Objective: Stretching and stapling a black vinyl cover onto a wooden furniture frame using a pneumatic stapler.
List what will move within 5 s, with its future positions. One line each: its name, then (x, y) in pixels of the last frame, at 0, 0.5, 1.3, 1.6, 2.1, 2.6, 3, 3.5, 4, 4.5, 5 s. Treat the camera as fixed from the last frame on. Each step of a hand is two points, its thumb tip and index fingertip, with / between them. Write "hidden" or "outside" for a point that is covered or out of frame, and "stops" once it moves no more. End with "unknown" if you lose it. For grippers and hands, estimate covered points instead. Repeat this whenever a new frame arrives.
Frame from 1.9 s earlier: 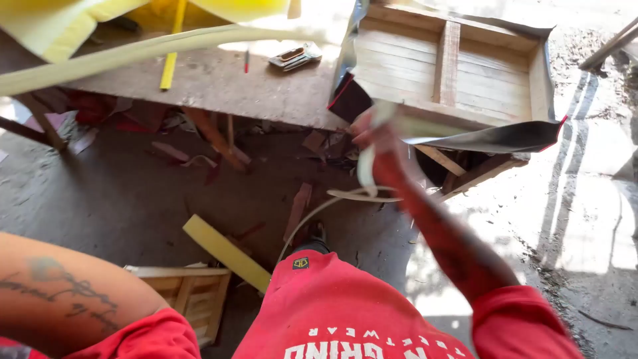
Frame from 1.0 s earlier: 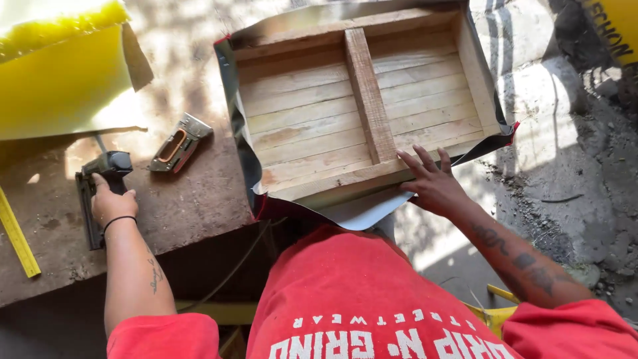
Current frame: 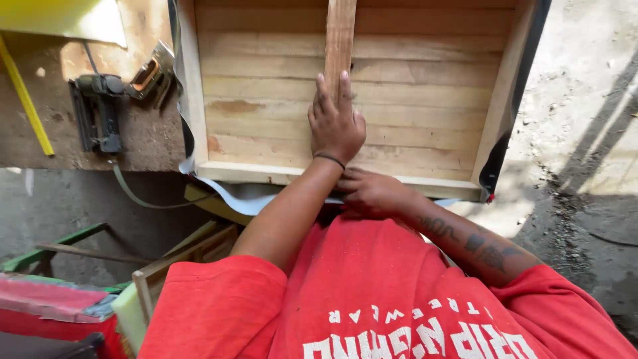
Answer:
wooden frame with black vinyl cover: (344, 85) (340, 84) (338, 92) (332, 96) (339, 104) (347, 90) (349, 93) (349, 91) (346, 98) (346, 94) (351, 92)
left hand: (354, 113)/(344, 75) (352, 120)/(343, 88) (295, 205)/(299, 190) (285, 193)/(284, 190) (287, 184)/(286, 184) (288, 164)/(284, 166) (287, 165)/(285, 164) (292, 165)/(289, 164) (260, 185)/(250, 184) (275, 189)/(256, 172) (267, 179)/(263, 181)
right hand: (338, 217)/(346, 205) (343, 204)/(344, 199) (341, 210)/(347, 205) (345, 204)/(346, 203) (351, 186)/(355, 187) (341, 174)/(355, 178) (332, 185)/(354, 173) (343, 179)/(320, 181) (345, 182)/(320, 185) (352, 181)/(325, 183) (355, 181)/(328, 182)

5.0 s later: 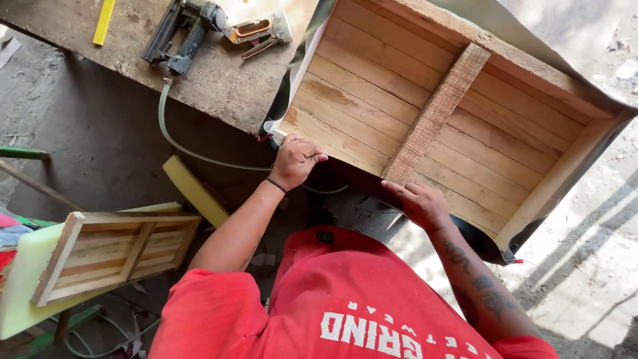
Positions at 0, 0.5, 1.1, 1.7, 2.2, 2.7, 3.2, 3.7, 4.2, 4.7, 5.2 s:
pneumatic stapler: (184, 32) (184, 32) (184, 32) (186, 30) (184, 36) (224, 219) (281, 260) outside (248, 270) (305, 242) outside
pale green air hose: (194, 156) (194, 156) (194, 156) (194, 156) (246, 177) (315, 223) (332, 244) (229, 286) (329, 245) (340, 246) (205, 244)
left hand: (329, 156)/(322, 157) (332, 148)/(328, 150) (233, 64)/(234, 62) (217, 49)/(195, 28) (184, 60)/(186, 61) (233, 225)/(231, 236) (290, 271)/(283, 269) (107, 342)/outside (255, 279)/(254, 284) (314, 258)/(310, 257) outside
right hand: (405, 194)/(383, 184) (400, 188)/(379, 184) (405, 185)/(384, 181) (412, 184)/(389, 180) (412, 184)/(389, 181) (406, 181)/(387, 175) stops

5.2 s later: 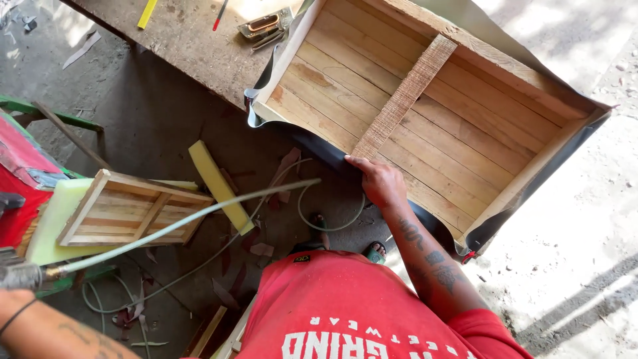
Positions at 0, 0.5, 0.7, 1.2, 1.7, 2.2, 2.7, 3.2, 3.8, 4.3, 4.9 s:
wooden frame with black vinyl cover: (411, 108) (410, 106) (406, 105) (410, 109) (410, 108) (410, 114) (411, 114) (410, 112) (399, 107) (408, 120) (440, 110)
pneumatic stapler: (15, 274) (272, 192) (276, 187) (287, 173) (294, 185) (307, 193) (322, 206) (304, 218) (196, 93) (225, 59) (222, 70)
pale green air hose: (199, 213) (298, 257) (290, 251) (289, 255) (293, 261) (290, 272) (304, 266) (337, 234) (211, 204) (185, 106) (140, 123)
left hand: outside (274, 208)/(264, 210) (273, 200)/(269, 206) (287, 188)/(282, 196) (300, 199)/(295, 205) (316, 208)/(310, 214) (331, 224)/(327, 229) (319, 236)/(310, 238) (199, 100)/(189, 77) (255, 58)/(251, 47) (288, 12)/outside
right hand: (367, 167)/(349, 160) (368, 170)/(349, 159) (365, 167)/(347, 160) (366, 167)/(349, 159) (367, 165)/(354, 152) (373, 155)/(376, 136) (373, 153)/(375, 135) (370, 150)/(374, 133) (359, 191)/(363, 154) (392, 206)/(379, 215) (458, 145)/(493, 165)

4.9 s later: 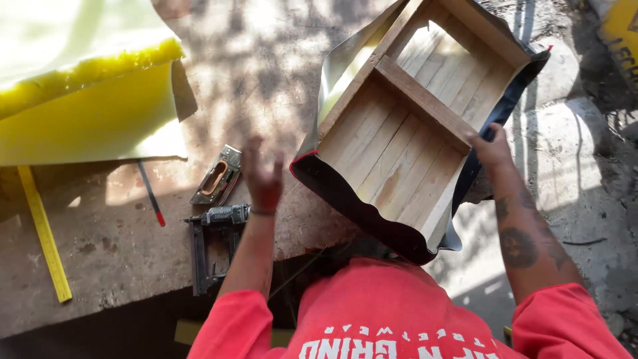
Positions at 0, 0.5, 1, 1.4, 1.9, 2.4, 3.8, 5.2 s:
wooden frame with black vinyl cover: (419, 118) (432, 133) (486, 154) (477, 146) (464, 142) (472, 160) (441, 182) (459, 158)
left hand: (284, 150)/(267, 138) (336, 215)/(334, 197) (506, 283)/(499, 266) (405, 202)/(383, 210) (406, 200)/(398, 214) (412, 237)/(416, 251) (405, 242)/(392, 264) (417, 199)/(428, 210)
right hand: (466, 131)/(492, 124) (544, 223)/(527, 216) (586, 247)/(595, 241) (463, 222)/(480, 189) (407, 193)/(413, 164) (424, 222)/(428, 189) (438, 187)/(459, 181) (445, 226)/(461, 237)

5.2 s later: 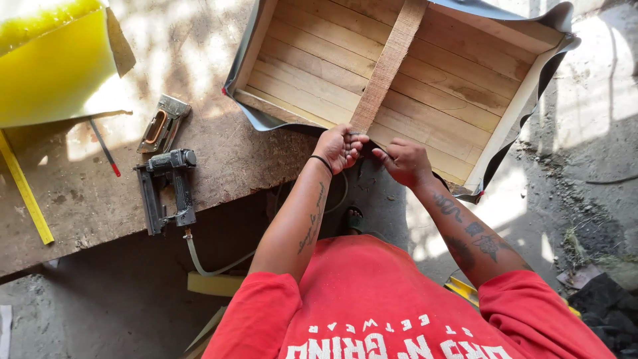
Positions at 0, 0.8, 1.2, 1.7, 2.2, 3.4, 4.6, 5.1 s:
wooden frame with black vinyl cover: (387, 75) (376, 57) (388, 79) (391, 84) (386, 48) (326, 21) (332, 38) (338, 51)
left hand: (353, 128)/(366, 139) (311, 148)/(319, 120) (305, 151)/(302, 145) (304, 137)/(300, 140) (321, 101)/(314, 98) (298, 124)/(291, 121) (306, 132)/(302, 129) (308, 134)/(305, 135)
right hand: (374, 151)/(395, 162) (367, 146)/(388, 151) (354, 177)/(370, 174) (356, 164)/(366, 173) (417, 121)/(435, 133) (394, 108)/(396, 84) (370, 127)/(367, 126) (370, 121)/(365, 123)

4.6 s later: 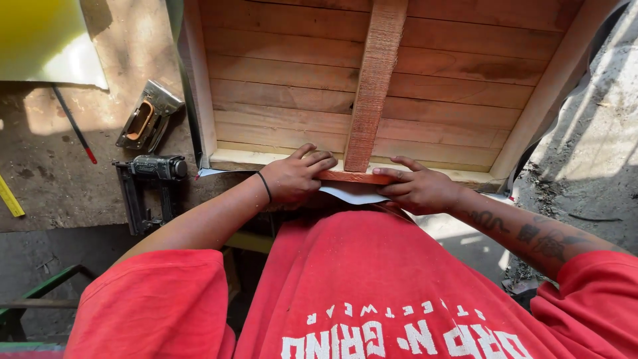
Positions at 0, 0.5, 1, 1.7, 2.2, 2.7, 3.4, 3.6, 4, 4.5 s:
wooden frame with black vinyl cover: (374, 80) (377, 94) (381, 91) (376, 61) (374, 70) (372, 73) (374, 75) (376, 76) (374, 80) (383, 78)
left hand: (315, 190)/(311, 184) (316, 190)/(313, 189) (322, 184)/(316, 180) (328, 145)/(324, 145) (322, 175)/(312, 169) (311, 195)/(325, 173) (326, 184)/(318, 179) (325, 186)/(319, 183) (325, 188)/(318, 186) (329, 182)/(322, 180)
right hand: (386, 204)/(383, 199) (388, 199)/(381, 198) (386, 192)/(388, 189) (416, 142)/(404, 128) (373, 198)/(390, 181) (379, 195)/(386, 185) (376, 201)/(386, 188) (374, 200)/(384, 188) (379, 200)/(381, 196) (377, 185)/(380, 186)

